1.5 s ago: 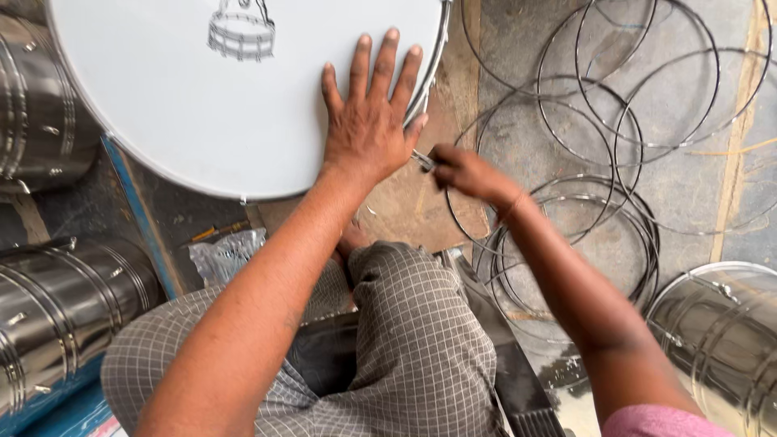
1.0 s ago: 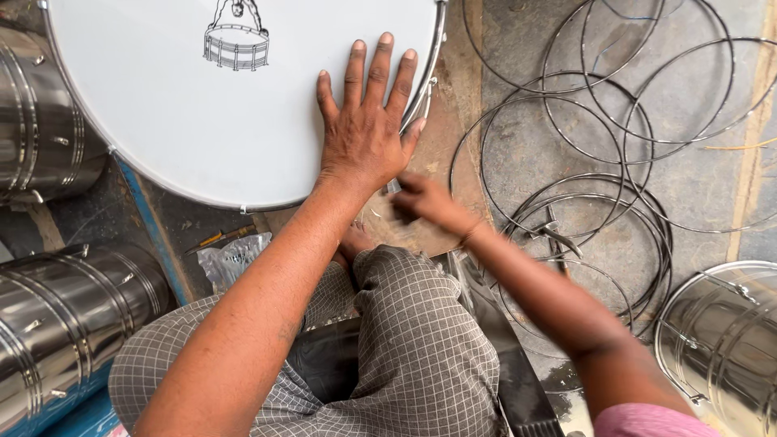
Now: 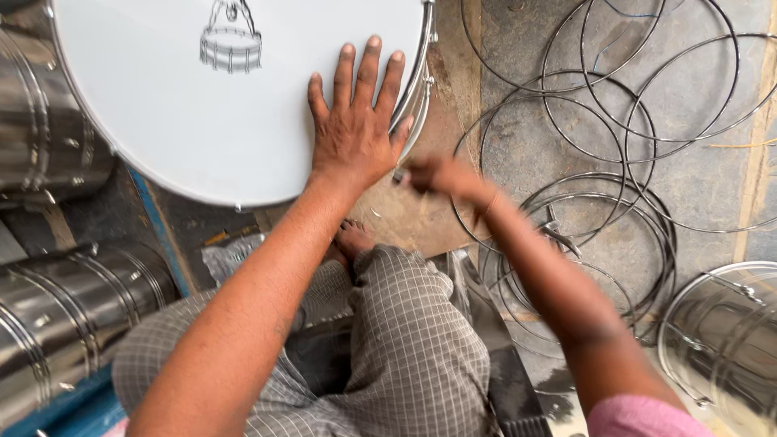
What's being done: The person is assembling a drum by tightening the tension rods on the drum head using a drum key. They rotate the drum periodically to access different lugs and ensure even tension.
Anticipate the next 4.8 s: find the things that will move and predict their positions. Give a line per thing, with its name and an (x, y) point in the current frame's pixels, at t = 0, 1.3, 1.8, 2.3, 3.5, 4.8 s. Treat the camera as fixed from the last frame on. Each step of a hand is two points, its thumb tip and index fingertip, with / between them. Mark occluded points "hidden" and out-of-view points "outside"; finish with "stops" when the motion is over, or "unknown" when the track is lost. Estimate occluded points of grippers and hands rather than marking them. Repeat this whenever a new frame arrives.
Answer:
steel drum with white printed head: (239, 42) (241, 40) (238, 38) (240, 42) (244, 48) (276, 31)
small metal wrench: (404, 177) (414, 184) (399, 179) (390, 204) (352, 215) (457, 167)
left hand: (407, 117)/(396, 55) (404, 118)/(393, 56) (405, 117)/(393, 53) (404, 117)/(393, 56) (402, 119)/(391, 58) (169, 124)/(155, 126)
right hand: (399, 178)/(400, 180) (414, 190)/(415, 188) (395, 177)/(392, 182) (386, 207)/(389, 210) (357, 196)/(354, 193) (437, 171)/(449, 163)

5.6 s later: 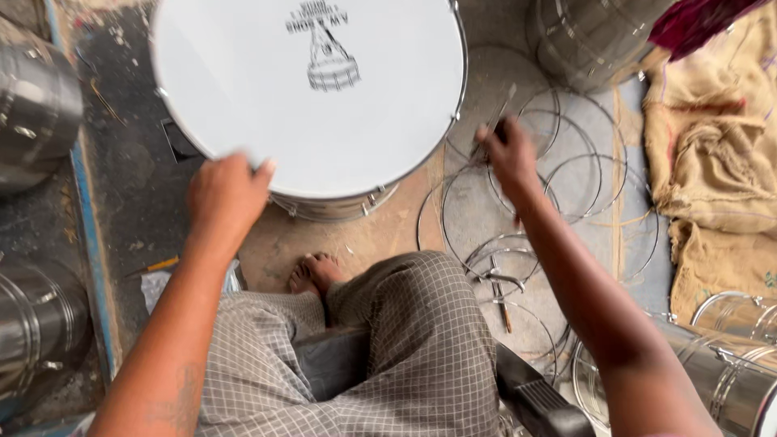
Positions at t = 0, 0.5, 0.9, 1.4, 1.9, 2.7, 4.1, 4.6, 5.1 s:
steel drum with white printed head: (308, 55) (330, 44) (327, 48) (333, 45) (331, 43) (328, 55) (319, 87) (326, 65) (326, 64)
small metal wrench: (497, 121) (393, 223) (377, 231) (434, 183) (383, 222) (378, 221) (425, 178) (396, 219) (405, 203)
left hand: (278, 164)/(259, 174) (437, 165)/(458, 116) (444, 152)/(459, 103) (440, 152)/(457, 104) (441, 147)/(450, 102) (439, 145)/(448, 100) (430, 145)/(443, 98) stops
right hand: (474, 134)/(481, 139) (392, 236)/(394, 231) (379, 212)/(372, 210) (430, 186)/(432, 188) (385, 210)/(381, 209) (377, 205)/(368, 207) (415, 192)/(408, 196) (390, 228)/(393, 222) (406, 201)/(396, 204)

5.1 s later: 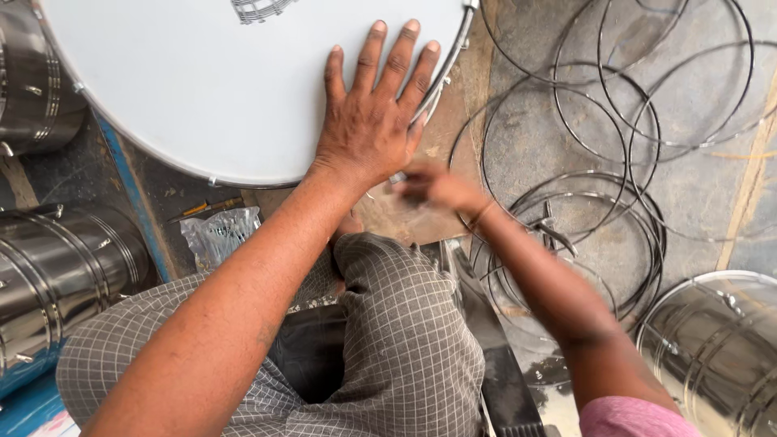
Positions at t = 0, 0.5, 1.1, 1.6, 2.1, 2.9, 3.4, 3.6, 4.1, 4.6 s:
steel drum with white printed head: (249, 24) (254, 25) (246, 33) outside outside (151, 18) outside (161, 1) (172, 8) (190, 11)
small metal wrench: (402, 181) (399, 204) (408, 180) (498, 183) (473, 127) (459, 93) (366, 173) (354, 189) (414, 134) (392, 152)
left hand: (416, 123)/(431, 50) (421, 117)/(433, 48) (416, 124)/(427, 54) (406, 96)/(390, 42) (134, 32)/(136, 48) (254, 179)/(228, 191) (437, 87)/outside (442, 100)/outside (433, 100)/outside (428, 98)/(396, 4)
right hand: (402, 181)/(393, 181) (394, 219)/(396, 203) (410, 177)/(405, 177) (488, 187)/(489, 176) (461, 119)/(472, 127) (450, 85)/(447, 79) (365, 174)/(364, 169) (359, 172)/(351, 164) (392, 151)/(402, 135) (365, 159)/(379, 133)

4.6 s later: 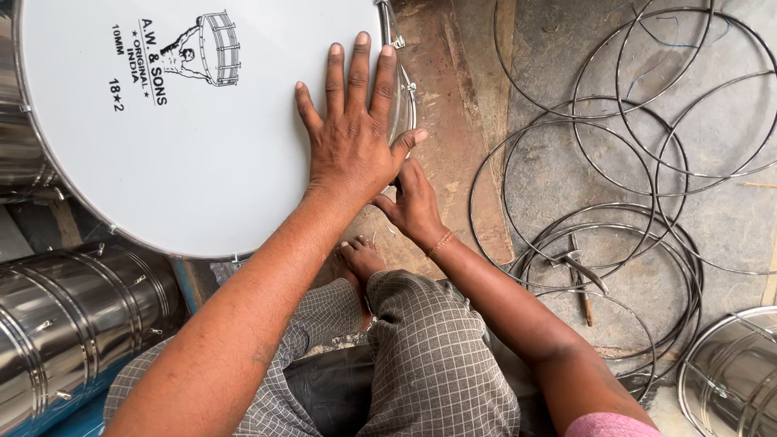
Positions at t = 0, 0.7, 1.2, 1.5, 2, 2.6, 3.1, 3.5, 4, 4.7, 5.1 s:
small metal wrench: (397, 185) (394, 192) (395, 206) (395, 212) (396, 224) (408, 162) (392, 222) (401, 186) (419, 196) (405, 145) (401, 213)
right hand: (371, 192)/(384, 167) (372, 191)/(380, 165) (370, 187)/(379, 160) (374, 185)/(374, 169) (386, 217)/(384, 213) (401, 171)/(412, 176) (390, 225)/(396, 222) (397, 189)/(399, 189) (416, 198)/(418, 197) (397, 155)/(391, 152) (400, 216)/(408, 213)

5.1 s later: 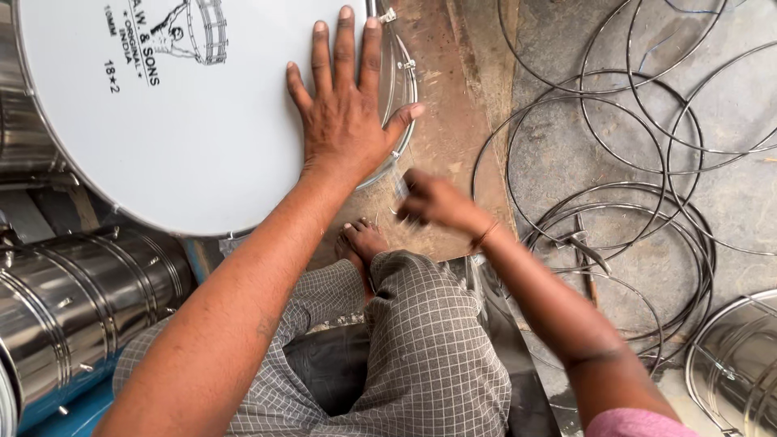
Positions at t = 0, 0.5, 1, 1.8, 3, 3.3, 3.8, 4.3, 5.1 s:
steel drum with white printed head: (199, 61) (207, 59) (204, 60) (187, 59) (276, 85) (166, 86) (207, 56) (203, 53) (213, 62)
small metal wrench: (403, 194) (407, 145) (393, 201) (447, 99) (477, 8) (441, 134) (389, 215) (406, 190) (432, 152)
left hand: (421, 110)/(372, 26) (421, 116)/(375, 31) (420, 107)/(375, 25) (421, 90)/(374, 29) (278, 227)/(286, 238) (311, 212)/(295, 216) (455, 116)/(422, 31) (449, 118)/(420, 35) (442, 120)/(414, 41)
right hand: (402, 198)/(410, 194) (402, 156)/(406, 157) (387, 205)/(397, 198) (447, 103)/(453, 101) (471, 13)/(476, 21) (443, 137)/(444, 136) (392, 201)/(391, 202) (440, 132)/(443, 140) (433, 161)/(433, 158)

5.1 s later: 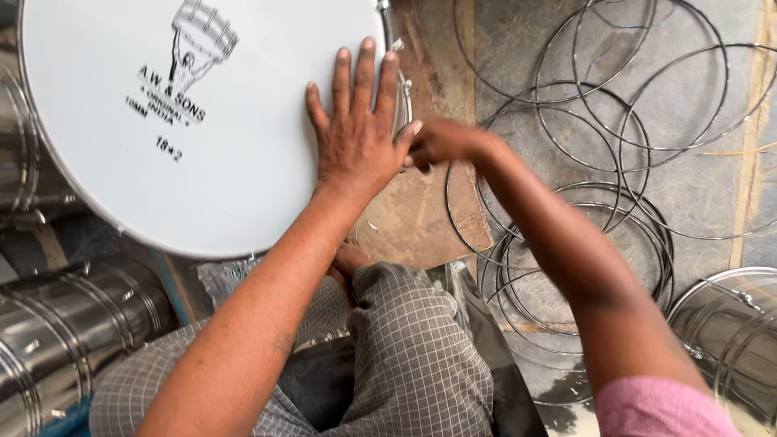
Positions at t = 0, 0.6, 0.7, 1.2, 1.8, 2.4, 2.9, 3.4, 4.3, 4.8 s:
small metal wrench: (410, 158) (384, 215) (384, 206) (419, 155) (407, 156) (376, 216) (408, 138) (373, 212) (377, 206) (422, 155)
left hand: (419, 126)/(389, 56) (414, 122)/(390, 54) (414, 119)/(389, 51) (411, 122)/(388, 56) (409, 122)/(383, 55) (409, 120)/(385, 53) (410, 122)/(384, 53) (407, 117)/(383, 50) (404, 116)/(380, 51) (407, 124)/(381, 56)
right hand: (412, 166)/(411, 164) (383, 216)/(387, 215) (382, 209)/(384, 209) (415, 160)/(420, 163) (407, 164)/(401, 164) (374, 217)/(376, 212) (412, 148)/(414, 151) (370, 212)/(375, 213) (377, 210)/(380, 208) (424, 161)/(424, 159)

